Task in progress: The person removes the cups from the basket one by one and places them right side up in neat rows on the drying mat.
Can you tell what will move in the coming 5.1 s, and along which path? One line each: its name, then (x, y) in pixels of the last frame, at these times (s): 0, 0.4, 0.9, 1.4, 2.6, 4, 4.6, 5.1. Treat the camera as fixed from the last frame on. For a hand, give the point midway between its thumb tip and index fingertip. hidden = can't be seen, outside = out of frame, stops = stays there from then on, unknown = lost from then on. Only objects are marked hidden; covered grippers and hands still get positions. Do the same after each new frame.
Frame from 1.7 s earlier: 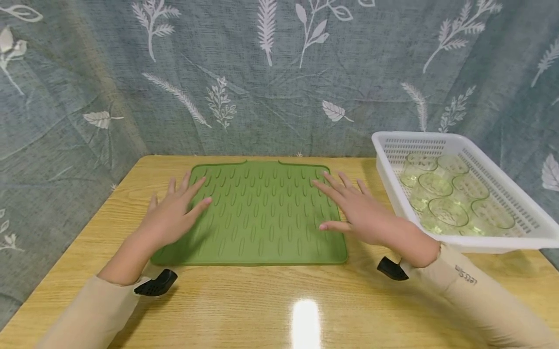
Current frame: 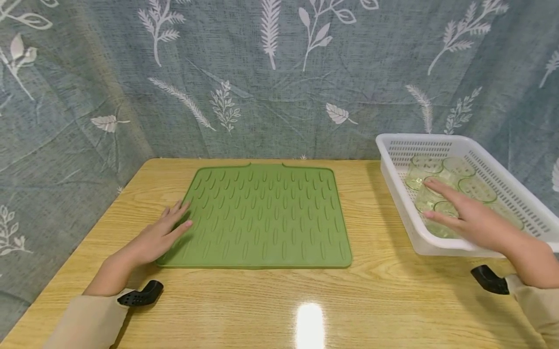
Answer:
clear green glass cup: (444, 221) (444, 221) (444, 221) (443, 220) (444, 213) (451, 187) (438, 185) (420, 186)
right hand: (409, 195) (417, 203) (425, 210) (430, 212) (425, 208) (432, 177) (418, 173) (399, 172)

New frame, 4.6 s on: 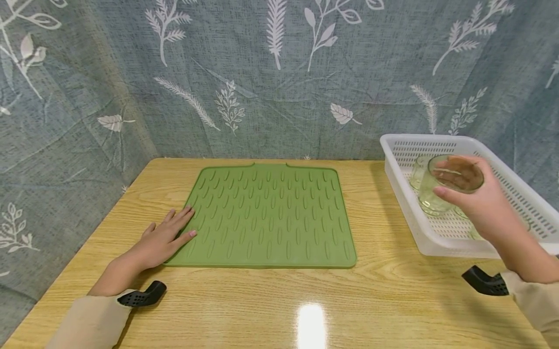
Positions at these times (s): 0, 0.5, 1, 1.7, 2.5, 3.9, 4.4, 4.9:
clear green glass cup: (446, 183) (428, 184) (395, 182) (342, 182) (296, 185) (255, 178) (242, 177) (233, 179)
right hand: (424, 173) (404, 172) (374, 172) (322, 175) (279, 177) (240, 167) (228, 165) (219, 169)

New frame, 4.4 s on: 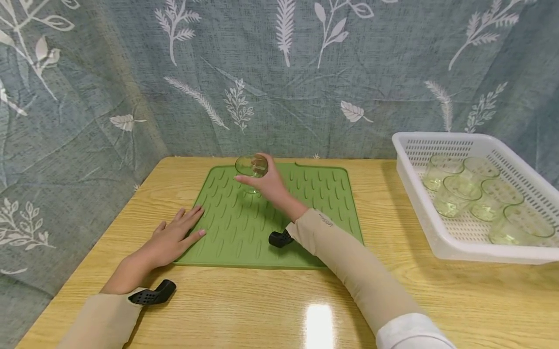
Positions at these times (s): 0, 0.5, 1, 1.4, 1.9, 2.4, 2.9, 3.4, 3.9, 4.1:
clear green glass cup: (251, 175) (241, 178) (236, 179) stops
right hand: (237, 164) (227, 168) (223, 168) (223, 170) (224, 172) (228, 172) (237, 173) (248, 173) (262, 173) (269, 173)

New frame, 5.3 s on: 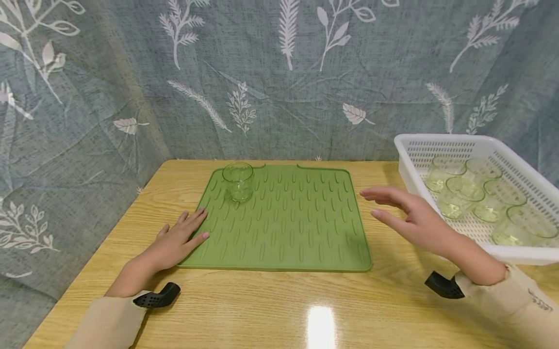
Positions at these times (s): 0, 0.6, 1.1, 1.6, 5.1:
clear green glass cup: (522, 228) (522, 228) (522, 228) (522, 228) (500, 198)
right hand: (353, 201) (403, 199) (442, 200) (471, 200) (477, 183)

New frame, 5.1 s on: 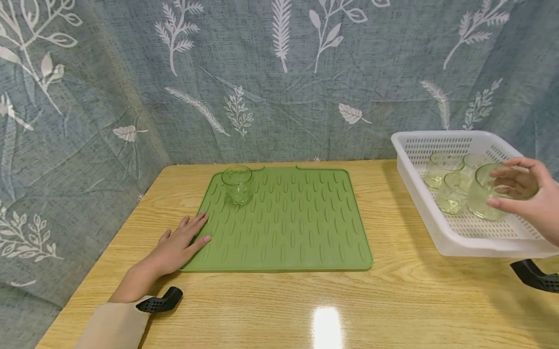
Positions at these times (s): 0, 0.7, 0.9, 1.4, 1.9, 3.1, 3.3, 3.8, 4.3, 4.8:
clear green glass cup: (494, 192) (483, 170) (473, 167) (442, 158) (400, 163) (332, 168) (319, 172) (300, 173) (292, 180) (284, 185)
right hand: (473, 179) (461, 157) (451, 154) (420, 146) (377, 153) (314, 160) (302, 163) (283, 163) (276, 169) (268, 175)

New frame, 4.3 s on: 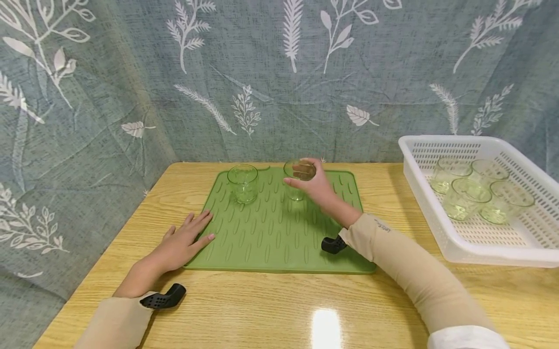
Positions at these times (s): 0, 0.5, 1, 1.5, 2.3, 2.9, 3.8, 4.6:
clear green glass cup: (299, 180) (290, 185) stops
right hand: (282, 169) (274, 175) (275, 177) (274, 177) (284, 177) (293, 174) (338, 194) (410, 194)

